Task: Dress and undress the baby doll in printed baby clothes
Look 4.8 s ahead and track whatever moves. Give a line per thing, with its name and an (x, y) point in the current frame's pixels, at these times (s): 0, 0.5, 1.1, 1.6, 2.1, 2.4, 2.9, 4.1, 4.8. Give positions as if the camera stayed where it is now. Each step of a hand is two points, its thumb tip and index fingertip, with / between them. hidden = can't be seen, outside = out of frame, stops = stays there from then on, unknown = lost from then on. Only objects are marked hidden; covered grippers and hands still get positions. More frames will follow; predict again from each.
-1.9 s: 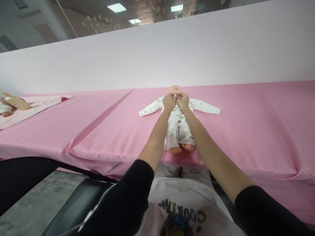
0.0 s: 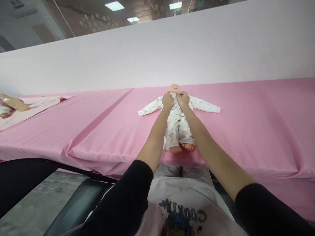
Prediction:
left hand: (170, 95)/(170, 92) (173, 95)/(174, 93) (172, 94)/(173, 93) (175, 95)/(176, 94) (174, 94)/(175, 94) (176, 94)/(176, 96) (173, 95)/(174, 97) (177, 100)/(177, 97) (176, 100)/(177, 97)

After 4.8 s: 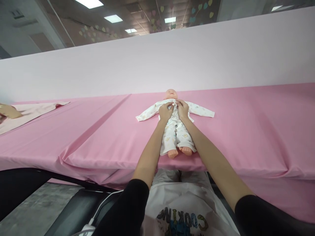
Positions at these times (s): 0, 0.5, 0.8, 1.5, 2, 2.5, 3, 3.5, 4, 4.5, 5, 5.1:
left hand: (173, 105)/(174, 103) (172, 104)/(169, 98) (170, 105)/(168, 99) (173, 111)/(172, 105) (171, 112)/(172, 110) (173, 110)/(173, 109) (174, 109)/(173, 110) (174, 109)/(173, 109) (173, 110)/(174, 110) stops
right hand: (177, 103)/(175, 101) (174, 105)/(175, 104) (172, 105)/(175, 104) (175, 106)/(172, 105) (175, 112)/(175, 112) (176, 113)/(175, 114) (179, 106)/(179, 111) (178, 108)/(176, 109) (178, 107)/(176, 108) (176, 109)/(174, 109) (174, 110)/(174, 110) (174, 111)/(174, 111)

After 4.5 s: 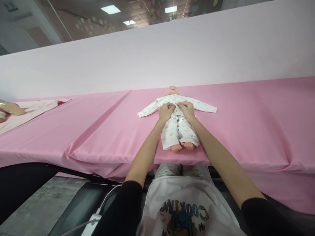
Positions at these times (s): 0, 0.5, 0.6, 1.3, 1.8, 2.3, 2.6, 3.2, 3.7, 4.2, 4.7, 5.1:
left hand: (174, 106)/(175, 107) (173, 106)/(175, 107) (173, 106)/(175, 107) (174, 105)/(174, 108) (174, 105)/(174, 107) (174, 105)/(174, 107) (174, 105)/(174, 107) (173, 108)/(173, 107) (175, 117)/(171, 114) (170, 113)/(169, 113) (168, 112)/(170, 113) (170, 114)/(170, 112)
right hand: (178, 104)/(175, 105) (176, 106)/(176, 106) (176, 106)/(176, 107) (176, 106)/(177, 106) (176, 106)/(177, 106) (176, 105)/(177, 106) (176, 105)/(177, 106) (177, 107)/(174, 107) (178, 117)/(176, 108) (183, 108)/(181, 110) stops

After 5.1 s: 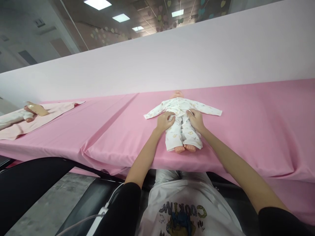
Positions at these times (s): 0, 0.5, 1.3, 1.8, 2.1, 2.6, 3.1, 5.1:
left hand: (174, 117)/(175, 115) (171, 116)/(173, 117) (168, 117)/(169, 115) (165, 117)/(166, 117) (165, 114)/(167, 115) (170, 115)/(170, 117) (170, 115)/(169, 120) (175, 119)/(173, 122)
right hand: (188, 111)/(186, 115) (187, 111)/(185, 115) (190, 115)/(188, 110) (193, 112)/(194, 114) (193, 112)/(194, 116) (189, 112)/(193, 119) (190, 113)/(193, 120) (179, 99)/(179, 99)

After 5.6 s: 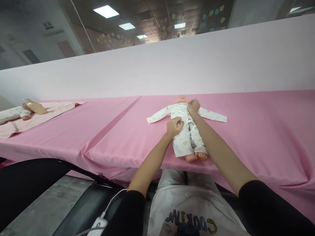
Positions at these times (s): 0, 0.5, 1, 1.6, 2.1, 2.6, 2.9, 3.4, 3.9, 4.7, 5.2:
right hand: (190, 103)/(189, 103) (187, 108)/(187, 107) (191, 106)/(188, 107) (188, 107)/(185, 105) (188, 107)/(187, 106) (190, 107)/(186, 105) (187, 108)/(185, 105) (188, 108)/(186, 106) (186, 114)/(189, 114) (190, 114)/(189, 117) (191, 113)/(190, 115)

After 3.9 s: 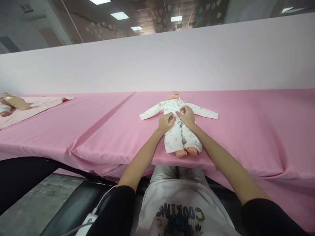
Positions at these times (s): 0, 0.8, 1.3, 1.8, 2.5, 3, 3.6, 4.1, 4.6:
left hand: (175, 117)/(173, 121) (174, 118)/(172, 121) (174, 118)/(172, 121) (174, 117)/(172, 121) (177, 118)/(172, 120) (178, 118)/(172, 121) (179, 119)/(173, 119) (165, 110)/(165, 113) (146, 112)/(145, 110)
right hand: (178, 111)/(181, 110) (182, 111)/(182, 114) (183, 109)/(182, 111) (180, 112)/(181, 114) (180, 112)/(180, 113) (181, 112)/(181, 112) (182, 111)/(181, 112) (189, 108)/(188, 106) (212, 112)/(213, 107)

